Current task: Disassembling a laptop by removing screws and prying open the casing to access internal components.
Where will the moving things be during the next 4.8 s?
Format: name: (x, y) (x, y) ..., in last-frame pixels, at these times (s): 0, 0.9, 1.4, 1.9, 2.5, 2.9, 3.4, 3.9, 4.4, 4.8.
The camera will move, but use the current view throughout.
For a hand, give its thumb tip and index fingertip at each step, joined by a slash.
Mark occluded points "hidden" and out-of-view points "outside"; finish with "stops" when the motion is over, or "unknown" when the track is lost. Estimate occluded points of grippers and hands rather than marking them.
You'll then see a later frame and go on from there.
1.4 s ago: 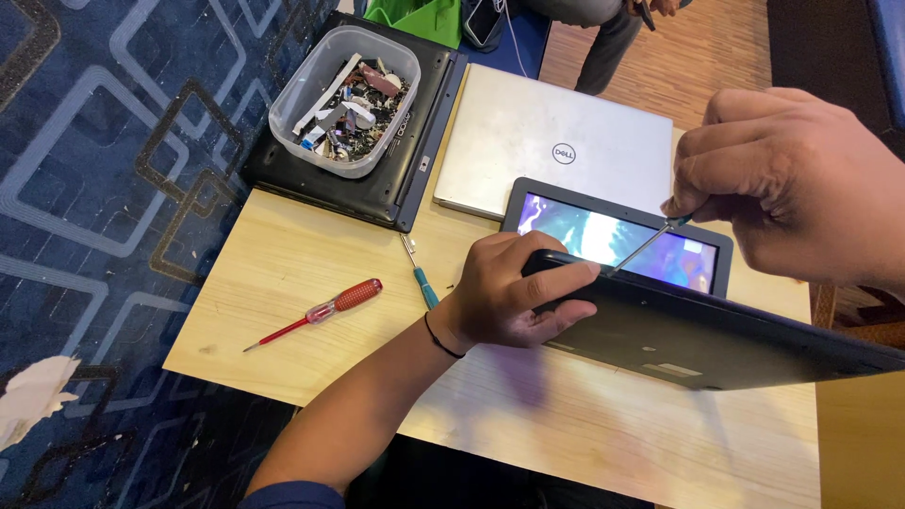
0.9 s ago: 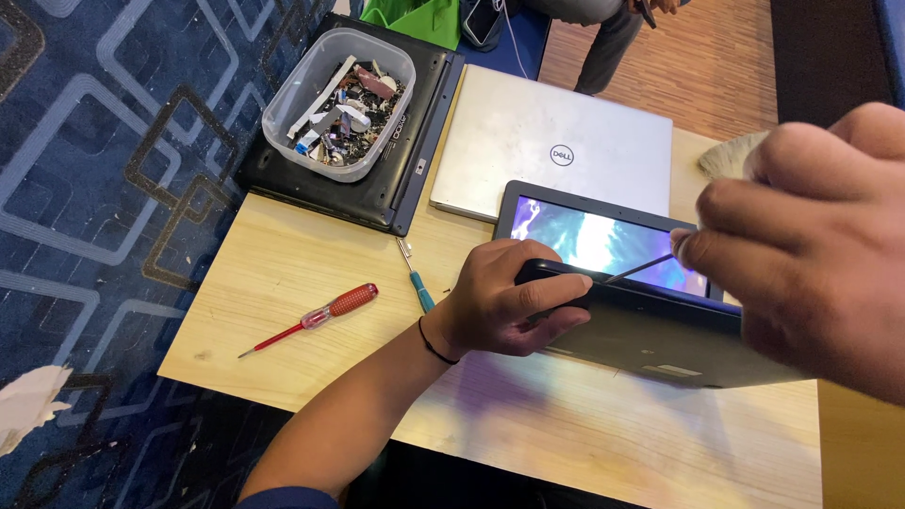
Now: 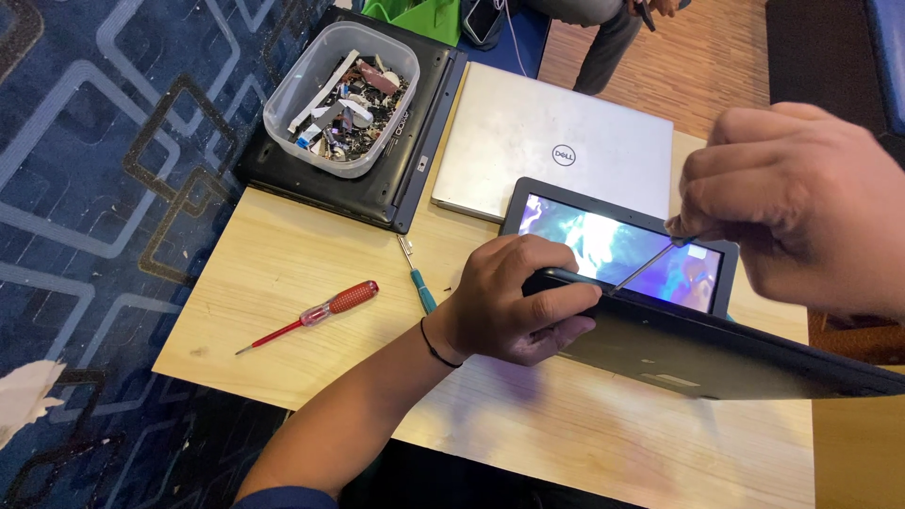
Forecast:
black laptop with lit screen: (658, 314) (675, 316) (656, 309) (676, 320) (670, 327) (659, 318) (657, 315) (645, 317) (652, 332) (663, 337)
screwdriver with yellow-tipped handle: (670, 246) (694, 272) (683, 306) (696, 260) (702, 291) (708, 317) (681, 314) (658, 300) (680, 283) (676, 280)
left hand: (589, 315)/(593, 295) (638, 326)/(604, 303) (632, 319)/(603, 301) (639, 321)/(615, 287) (649, 337)/(613, 304) (646, 343)/(608, 313) (646, 348)/(593, 322) (642, 348)/(583, 337) (629, 355)/(596, 315) (574, 302)/(599, 300)
right hand: (738, 217)/(713, 235) (770, 276)/(714, 263) (732, 272)/(710, 279) (781, 252)/(719, 246) (751, 281)/(711, 278) (762, 356)/(727, 312) (764, 309)/(738, 297) (716, 305)/(715, 299) (780, 278)/(693, 275) (685, 245)/(721, 266)

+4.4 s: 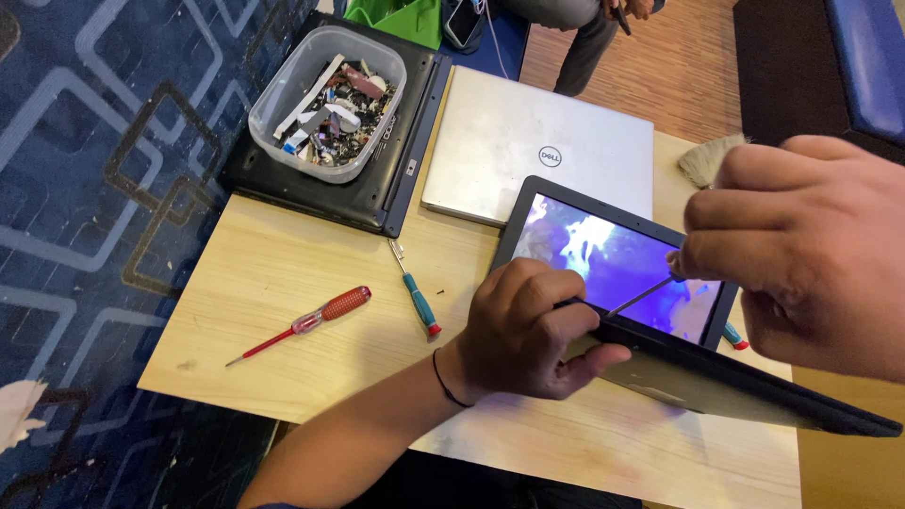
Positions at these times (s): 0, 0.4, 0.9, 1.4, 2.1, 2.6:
black laptop with lit screen: (643, 328) (655, 333) (662, 318) (651, 303) (612, 294) (640, 328)
screwdriver with yellow-tipped handle: (667, 280) (663, 277) (709, 278) (678, 292) (662, 293) (663, 285)
left hand: (622, 352)/(589, 314) (567, 302)/(592, 299) (590, 318)/(586, 298) (600, 312)/(594, 278) (549, 282)/(586, 280) (577, 294)/(576, 300)
right hand: (761, 272)/(680, 271) (671, 243)/(706, 262) (808, 257)/(772, 282) (758, 312)/(697, 268) (724, 287)/(731, 309) (723, 298)/(691, 272)

